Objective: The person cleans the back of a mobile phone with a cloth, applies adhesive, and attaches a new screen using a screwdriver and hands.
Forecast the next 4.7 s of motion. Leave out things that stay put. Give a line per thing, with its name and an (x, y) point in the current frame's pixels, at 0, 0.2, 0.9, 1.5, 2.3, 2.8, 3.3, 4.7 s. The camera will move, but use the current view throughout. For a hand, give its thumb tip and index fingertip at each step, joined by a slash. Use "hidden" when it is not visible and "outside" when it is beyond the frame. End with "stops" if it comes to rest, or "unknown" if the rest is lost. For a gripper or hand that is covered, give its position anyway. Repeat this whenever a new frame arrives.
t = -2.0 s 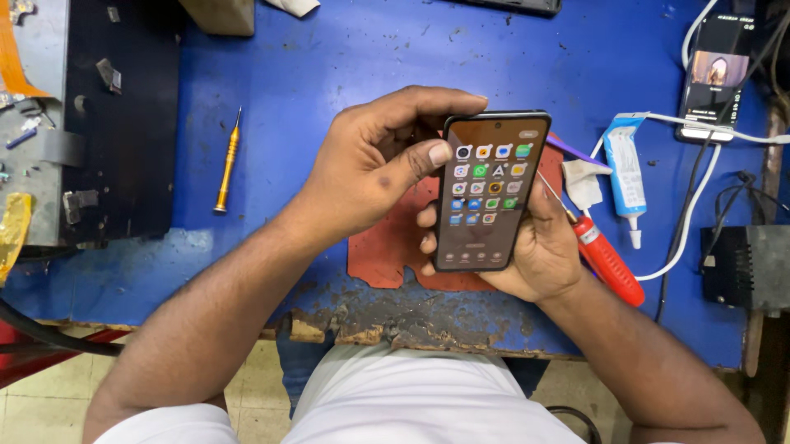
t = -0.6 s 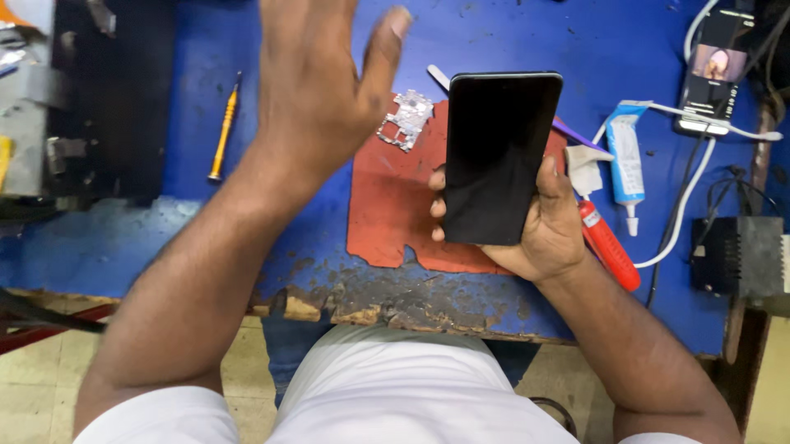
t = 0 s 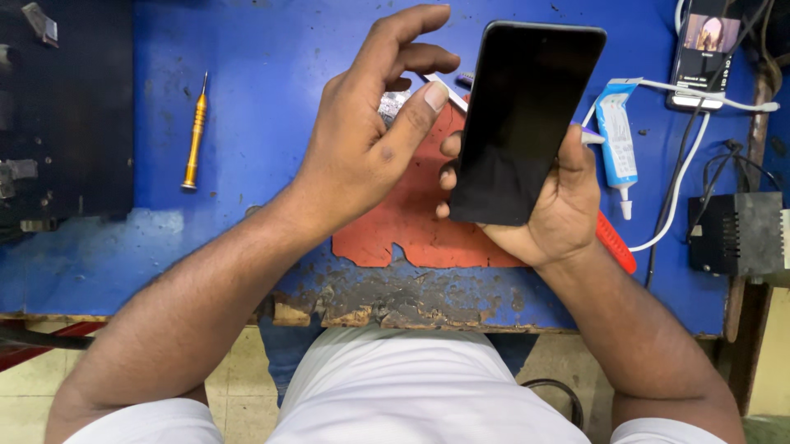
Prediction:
dark green smartphone body: (523, 123) (521, 120) (501, 110) (501, 103) (513, 100) (521, 100) (530, 101) (536, 111)
phone screen panel: (523, 123) (521, 120) (490, 107) (464, 101) (463, 93) (462, 93) (462, 94) (469, 110)
left hand: (440, 91)/(437, 6) (444, 94)/(446, 17) (496, 176)/(470, 50) (490, 177)/(472, 46) (487, 175)/(462, 33) (489, 174)/(464, 31) (489, 178)/(464, 30) (482, 204)/(466, 28)
right hand: (584, 126)/(485, 120) (581, 121)/(483, 113) (487, 187)/(487, 100) (472, 225)/(522, 83) (477, 209)/(532, 102) (482, 208)/(541, 102) (486, 208)/(552, 98) (482, 207)/(566, 105)

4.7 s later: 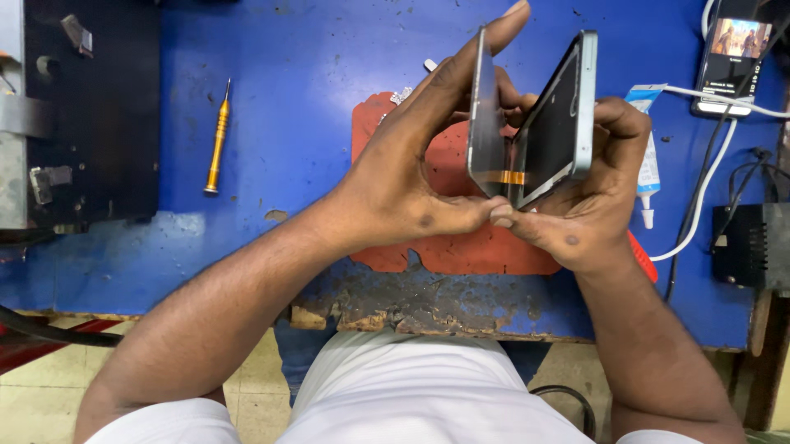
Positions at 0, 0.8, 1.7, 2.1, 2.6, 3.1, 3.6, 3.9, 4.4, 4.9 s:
dark green smartphone body: (557, 121) (562, 123) (568, 126) (568, 125) (567, 126) (570, 123) (571, 123) (573, 122) (573, 122) (527, 101)
phone screen panel: (488, 121) (480, 116) (468, 106) (462, 103) (457, 98) (448, 91) (444, 87) (441, 84) (437, 83) (486, 117)
left hand: (498, 214)/(487, 39) (510, 206)/(488, 20) (505, 198)/(471, 14) (501, 197)/(466, 7) (495, 193)/(462, 7) (486, 186)/(463, 19) (478, 180)/(457, 15) (475, 178)/(444, 0) (470, 172)/(450, 8) (511, 181)/(477, 32)
right hand: (498, 217)/(588, 115) (499, 213)/(594, 111) (504, 218)/(600, 114) (502, 220)/(599, 114) (502, 219)/(598, 120) (507, 219)/(601, 114) (511, 215)/(603, 116) (512, 213)/(604, 117) (515, 214)/(607, 111) (501, 206)/(533, 113)

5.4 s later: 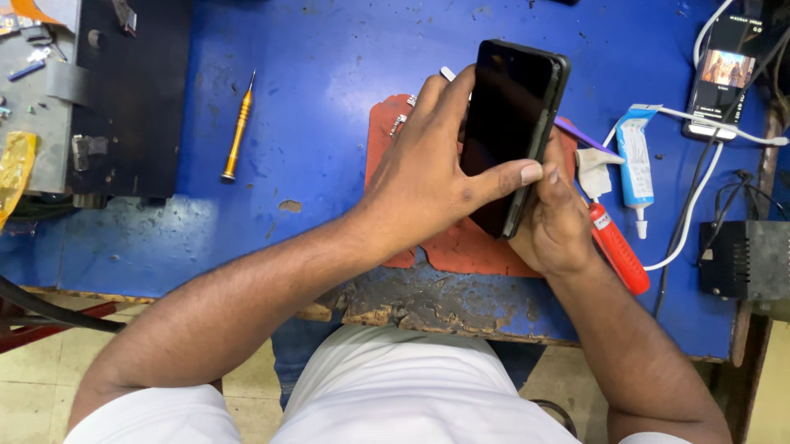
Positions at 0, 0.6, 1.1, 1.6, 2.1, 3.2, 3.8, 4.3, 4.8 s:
dark green smartphone body: (523, 138) (537, 142) (540, 146) (573, 118) (637, 123) (654, 138) (518, 147) (525, 142) (549, 150)
phone screen panel: (506, 138) (539, 142) (540, 146) (573, 118) (637, 123) (654, 138) (510, 146) (512, 121) (510, 125)
left hand: (535, 177)/(491, 67) (506, 155)/(507, 61) (486, 122)/(507, 84) (493, 131)/(485, 129) (522, 216)/(499, 209) (463, 100)/(448, 131) (524, 201)/(529, 90) (523, 203)/(524, 81) (522, 197)/(536, 66)
right hand: (553, 171)/(512, 103) (588, 143)/(512, 116) (599, 150)/(507, 136) (636, 136)/(545, 107) (661, 170)/(629, 72) (662, 202)/(664, 72) (483, 220)/(544, 108) (489, 217)/(557, 106) (496, 214)/(596, 112)

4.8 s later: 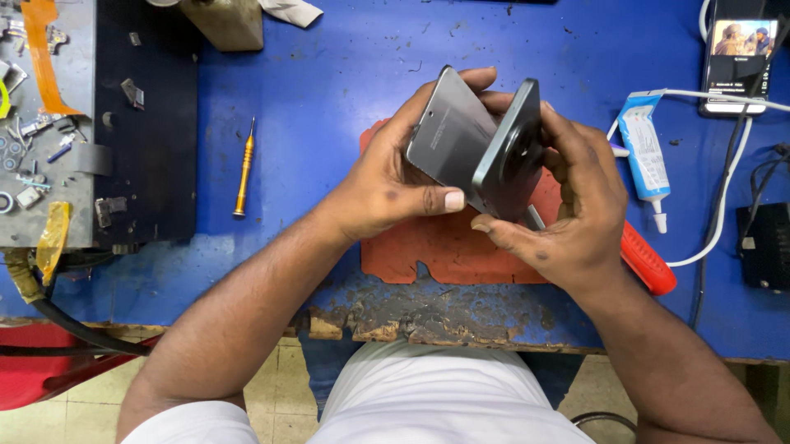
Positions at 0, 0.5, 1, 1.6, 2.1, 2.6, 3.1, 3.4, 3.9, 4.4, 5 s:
dark green smartphone body: (510, 154) (528, 156) (542, 141) (570, 153) (512, 186) (480, 181) (490, 153) (468, 145) (417, 131) (420, 138) (421, 144)
phone screen panel: (454, 138) (452, 142) (452, 135) (423, 125) (447, 131) (443, 125) (448, 116) (443, 90) (438, 86) (443, 89) (458, 105)
left hand: (465, 204)/(479, 78) (461, 215)/(469, 71) (463, 207)/(461, 66) (425, 195)/(431, 43) (446, 168)/(442, 51) (464, 146)/(404, 50) (472, 168)/(480, 143) (440, 141)/(455, 123) (375, 117)/(392, 96) (382, 127)/(399, 103) (387, 136)/(404, 112)
right hand: (473, 221)/(544, 112) (481, 222)/(558, 109) (498, 223)/(550, 114) (510, 227)/(579, 109) (482, 221)/(553, 133) (460, 238)/(498, 135) (467, 207)/(521, 114) (501, 191)/(541, 119) (521, 174)/(507, 162) (519, 175)/(510, 180) (496, 188)/(495, 187)

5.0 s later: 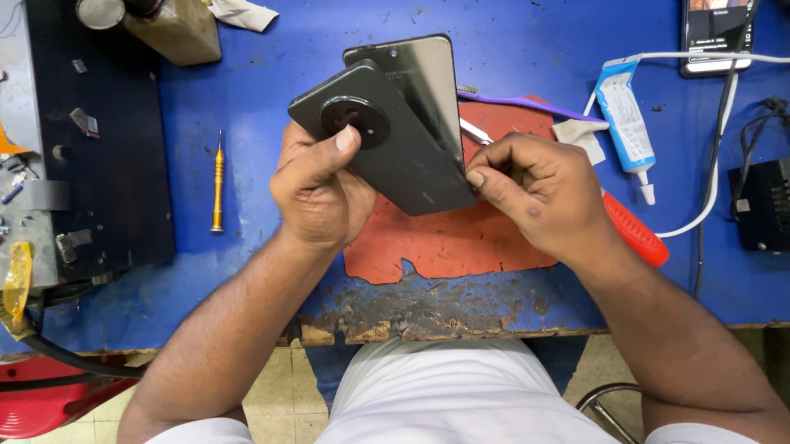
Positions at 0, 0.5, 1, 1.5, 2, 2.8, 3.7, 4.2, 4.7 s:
dark green smartphone body: (384, 139) (391, 141) (398, 148) (394, 141) (412, 161) (398, 146) (416, 165) (395, 143) (425, 171)
phone screen panel: (417, 94) (427, 97) (437, 104) (432, 97) (460, 126) (442, 106) (470, 129) (438, 101) (459, 115)
left hand: (345, 136)/(362, 107) (357, 133)/(372, 105) (366, 140)/(383, 113) (360, 133)/(374, 106) (386, 153)/(401, 130) (365, 136)/(384, 109) (392, 153)/(412, 127) (357, 133)/(378, 106) (404, 175)/(432, 144)
right hand: (476, 175)/(476, 173) (488, 157)/(481, 147) (498, 156)/(498, 159) (513, 138)/(508, 148) (497, 155)/(496, 158) (559, 116)/(548, 136) (514, 146)/(513, 158) (492, 170)/(486, 157) (494, 158)/(492, 155)

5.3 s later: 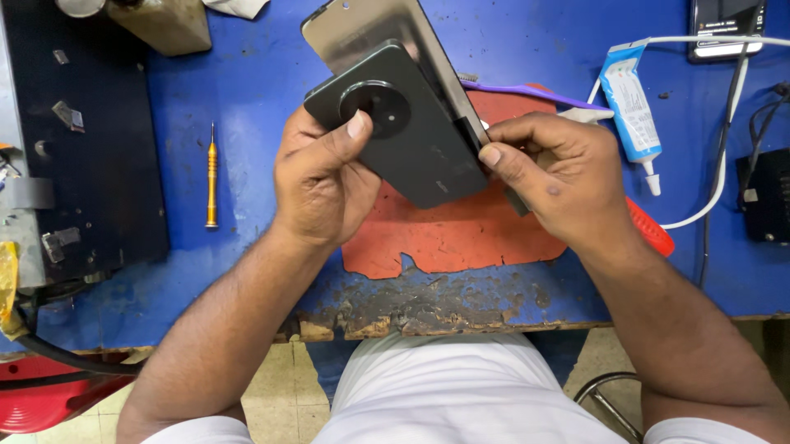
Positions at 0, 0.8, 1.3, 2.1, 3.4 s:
left hand: (359, 118)/(379, 95) (343, 107)/(365, 78) (338, 103)/(357, 84) (373, 110)/(392, 81) (371, 120)/(384, 92)
right hand: (493, 151)/(487, 139) (536, 116)/(522, 131) (492, 151)/(489, 142) (487, 173)/(488, 171) (495, 155)/(497, 153)

